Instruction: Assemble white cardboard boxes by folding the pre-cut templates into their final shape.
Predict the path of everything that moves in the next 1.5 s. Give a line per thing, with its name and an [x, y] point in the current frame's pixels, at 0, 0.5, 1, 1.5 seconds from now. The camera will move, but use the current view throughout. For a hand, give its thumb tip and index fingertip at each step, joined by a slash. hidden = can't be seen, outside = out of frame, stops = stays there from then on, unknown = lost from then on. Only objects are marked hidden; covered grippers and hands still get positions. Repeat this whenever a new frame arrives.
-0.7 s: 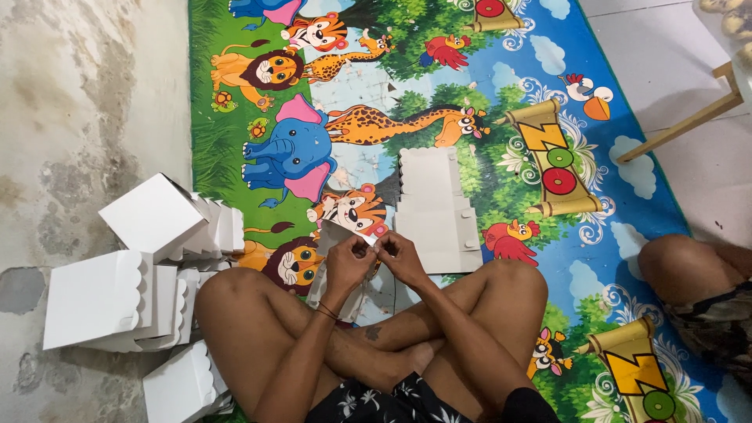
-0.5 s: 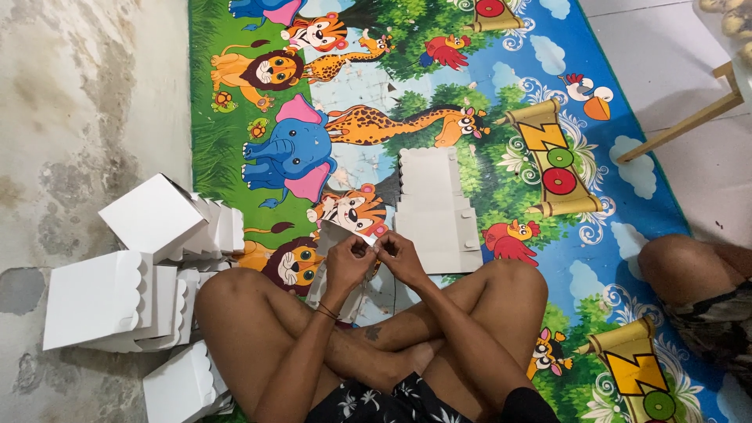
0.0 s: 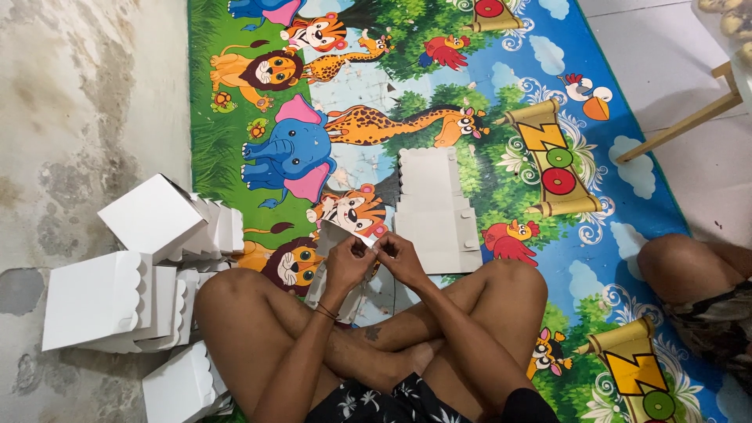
right hand: [374, 249]/[374, 250] [372, 249]/[372, 249] [371, 248]/[372, 248] [457, 298]/[460, 286]

